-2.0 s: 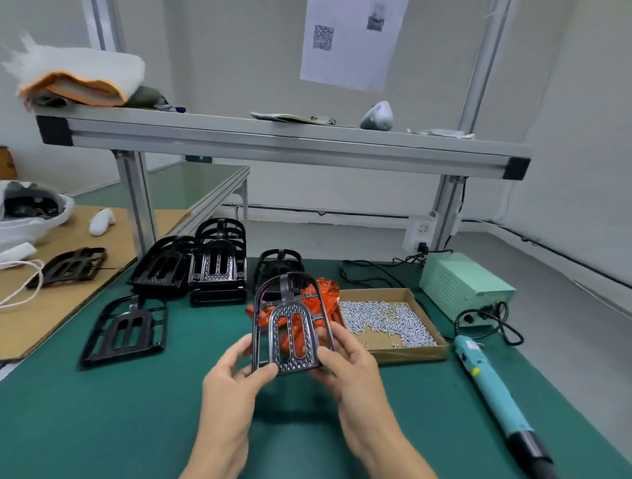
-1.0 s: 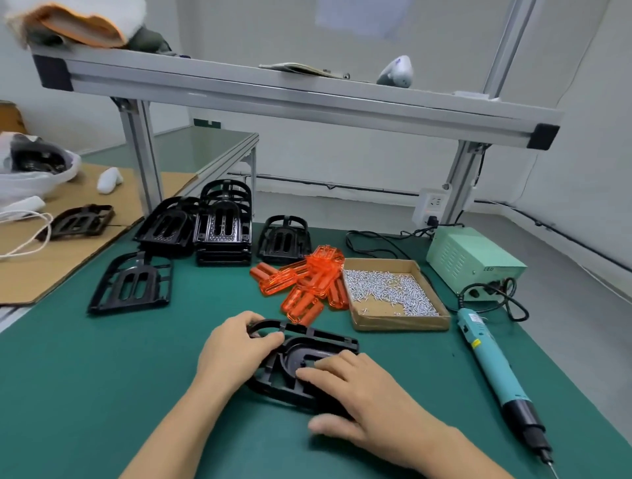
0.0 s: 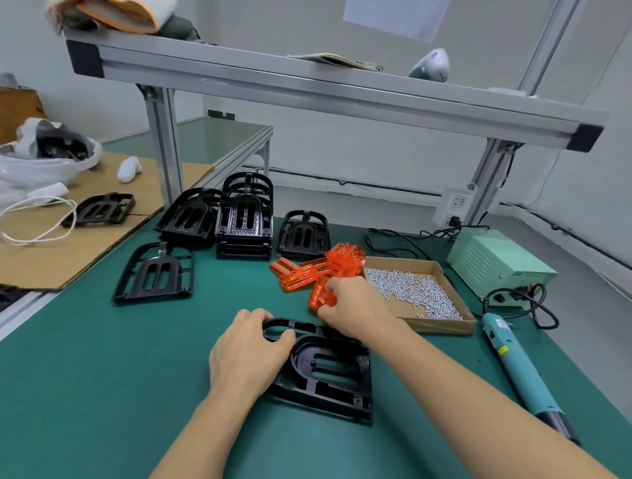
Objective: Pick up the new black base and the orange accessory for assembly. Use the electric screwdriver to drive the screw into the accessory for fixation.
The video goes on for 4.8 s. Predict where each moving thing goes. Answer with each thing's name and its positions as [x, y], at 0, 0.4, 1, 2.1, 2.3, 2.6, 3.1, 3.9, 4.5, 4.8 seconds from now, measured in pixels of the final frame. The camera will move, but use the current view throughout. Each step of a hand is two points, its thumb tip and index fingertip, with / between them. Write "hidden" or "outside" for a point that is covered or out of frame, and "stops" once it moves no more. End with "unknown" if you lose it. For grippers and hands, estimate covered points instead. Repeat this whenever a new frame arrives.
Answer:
black plastic pedal base: [312, 368] [313, 369] [326, 371] [316, 371] [314, 371] [315, 369] [316, 371] [316, 367] stops
orange reflector: [338, 282] [361, 288] [353, 306] [340, 356] [335, 364] [336, 365] [337, 368] [338, 366] stops
left hand: [290, 321]/[278, 318] [291, 315]/[281, 292] [343, 329]/[336, 278] [309, 319]/[319, 299] [289, 322]/[308, 312] [281, 318]/[295, 313] [255, 335]/[283, 315] [252, 342]/[283, 315] [304, 330]/[313, 332] [333, 363]/[333, 358]
right hand: [320, 301]/[328, 294] [378, 290]/[367, 290] [381, 316]/[373, 314] [351, 376]/[347, 346] [347, 379]/[341, 347] [342, 378]/[337, 344] [342, 381]/[341, 335] [350, 376]/[349, 351] [510, 364]/[543, 342] [505, 385]/[528, 357]

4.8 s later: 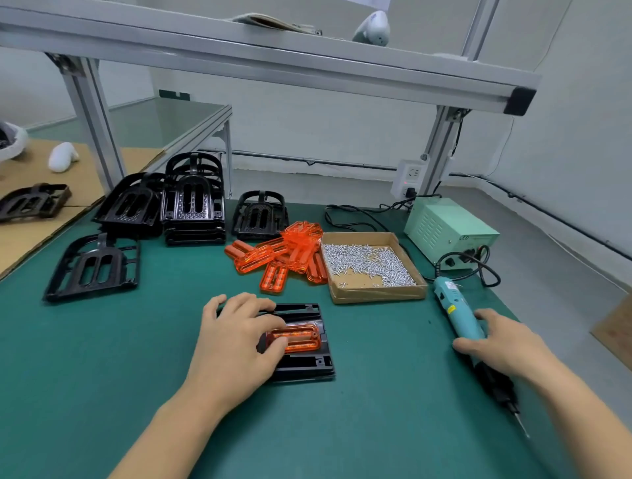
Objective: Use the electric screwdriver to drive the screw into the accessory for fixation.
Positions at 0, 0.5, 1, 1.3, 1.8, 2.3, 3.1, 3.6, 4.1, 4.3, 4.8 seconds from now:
teal electric screwdriver: [472, 336] [517, 276] [490, 246] [494, 250] [491, 248] [496, 246] [431, 243] [426, 243] [418, 237] [415, 237] [399, 228]
small silver screw: hidden hidden hidden hidden hidden hidden [314, 293] [315, 299] [315, 300] [315, 302] [320, 324]
left hand: [285, 338]/[287, 334] [296, 331]/[292, 324] [327, 267]/[333, 269] [347, 265]/[351, 268] [343, 274]/[341, 275] [347, 254]/[354, 260] [318, 299]/[310, 290] [314, 304]/[311, 298] [313, 306]/[311, 302] [312, 306]/[312, 297] [274, 324]/[312, 333]
right hand: [452, 341]/[473, 313] [486, 284]/[474, 256] [445, 223]/[464, 214] [443, 232]/[461, 222] [436, 235]/[453, 226] [455, 230]/[459, 227] [429, 225]/[428, 220] [419, 226]/[419, 217] [412, 225]/[410, 213] [411, 225]/[408, 212] [374, 225]/[377, 213]

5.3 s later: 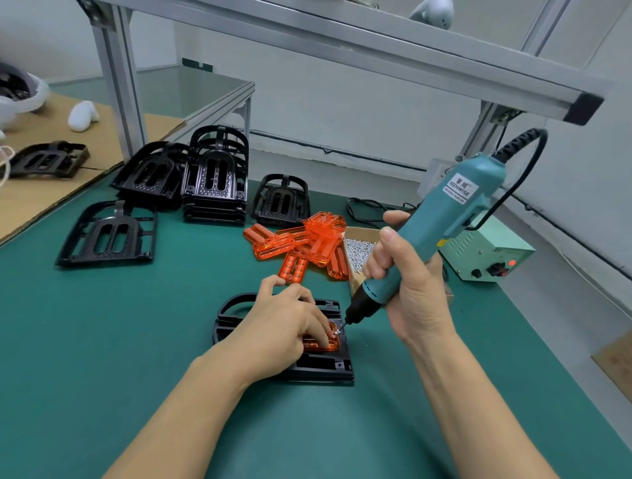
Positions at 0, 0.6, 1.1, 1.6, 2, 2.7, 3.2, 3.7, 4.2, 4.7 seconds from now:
teal electric screwdriver: [428, 235] [383, 224] [393, 230] [399, 231] [397, 232] [406, 233] [522, 188] [549, 285] [538, 287] [532, 286]
left hand: [296, 325]/[337, 338] [294, 327]/[337, 339] [305, 327]/[334, 339] [301, 327]/[333, 339] [302, 330]/[332, 341] [307, 330]/[330, 343] [303, 328]/[328, 343] [327, 297]/[344, 301] [374, 277]/[376, 282] [371, 278]/[373, 285]
right hand: [377, 232]/[383, 217] [328, 244]/[327, 220] [339, 244]/[345, 216] [343, 243]/[357, 257] [338, 253]/[349, 260] [353, 244]/[352, 224] [455, 181]/[469, 164] [499, 254]/[517, 254] [487, 255]/[505, 254] [484, 258]/[500, 255]

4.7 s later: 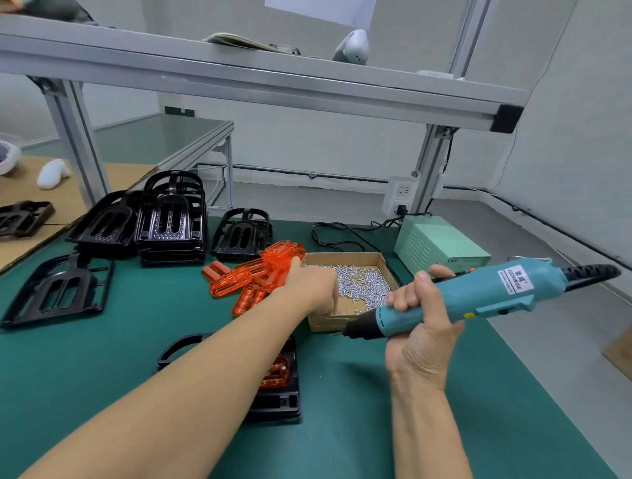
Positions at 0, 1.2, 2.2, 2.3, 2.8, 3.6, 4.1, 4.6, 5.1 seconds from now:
teal electric screwdriver: [459, 298] [421, 285] [369, 271] [369, 270] [370, 272] [360, 267] [349, 255] stops
small silver screw: hidden [249, 330] [234, 320] [233, 320] [234, 324] [230, 315] [212, 310] [212, 312] [221, 321]
left hand: [330, 303]/[332, 310] [249, 337]/[251, 330] [232, 330]/[237, 319] [231, 331]/[236, 319] [233, 333]/[237, 321] [238, 326]/[231, 306] [209, 318]/[220, 304] [208, 320]/[219, 303] [217, 328]/[226, 315]
right hand: [413, 274]/[427, 270] [385, 260]/[400, 257] [348, 244]/[358, 241] [347, 244]/[357, 241] [342, 248]/[354, 241] [326, 245]/[340, 238] [322, 228]/[332, 219] [321, 225]/[331, 217] [314, 234]/[325, 223]

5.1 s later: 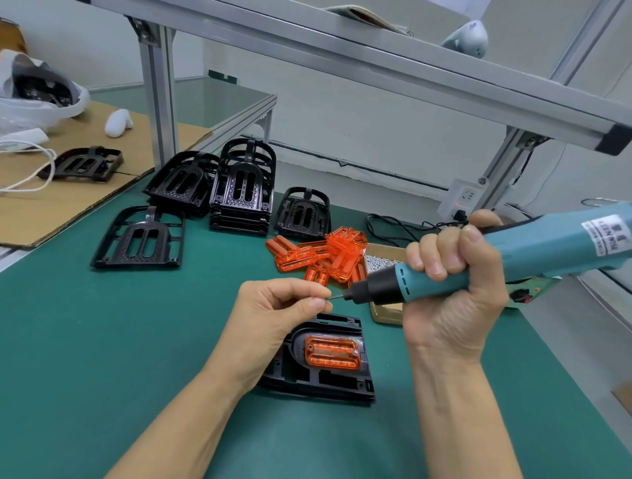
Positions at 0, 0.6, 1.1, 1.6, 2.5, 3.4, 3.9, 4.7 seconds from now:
teal electric screwdriver: [499, 257] [499, 275] [494, 271] [432, 266] [362, 252] [347, 263] [363, 262] [529, 249]
small silver screw: [329, 299] [329, 306] [328, 308] [314, 342] [307, 349] [307, 353] hidden hidden
left hand: [325, 305]/[334, 294] [324, 310]/[335, 299] [299, 284]/[310, 266] [299, 317]/[308, 309] [296, 320]/[306, 309] [298, 322]/[306, 308] [298, 321]/[303, 290] [297, 321]/[301, 292]
right hand: [451, 231]/[472, 222] [445, 247]/[464, 241] [447, 243]/[466, 237] [380, 251]/[392, 239] [329, 252]/[335, 235] [306, 256]/[321, 254] [313, 262]/[321, 240] [450, 218]/[464, 216]

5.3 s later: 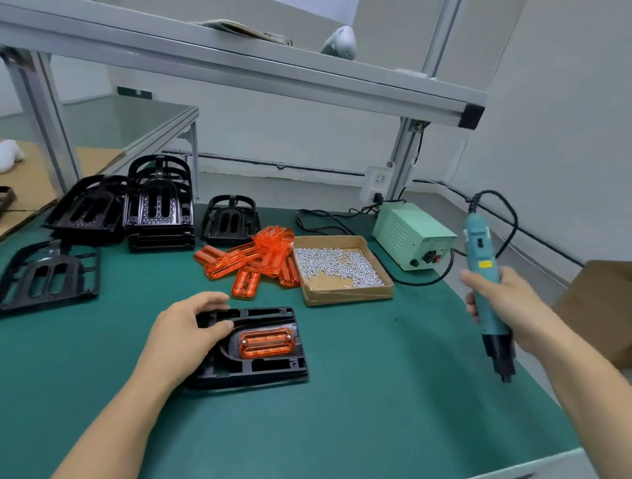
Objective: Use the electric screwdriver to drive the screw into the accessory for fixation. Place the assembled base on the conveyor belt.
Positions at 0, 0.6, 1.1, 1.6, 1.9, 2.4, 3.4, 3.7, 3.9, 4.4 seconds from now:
black plastic pedal base: [245, 348] [246, 346] [246, 347] [246, 346] [244, 348] [244, 350] [9, 358] outside outside hidden
orange reflector: [267, 343] [267, 343] [267, 343] [267, 343] [267, 343] [263, 344] [18, 374] outside outside hidden
teal electric screwdriver: [489, 291] [452, 327] [446, 331] [441, 334] [433, 330] [433, 330] hidden hidden hidden hidden
left hand: [229, 324]/[231, 299] [229, 324]/[231, 300] [230, 324]/[232, 300] [230, 324]/[231, 299] [228, 310]/[230, 291] [226, 397]/[170, 303] outside outside unknown
right hand: [460, 273]/[471, 279] [421, 313]/[449, 322] [415, 313]/[445, 319] [402, 287]/[426, 275] [299, 306]/[297, 277] [253, 319]/[246, 291] [50, 332]/[54, 294] outside outside unknown

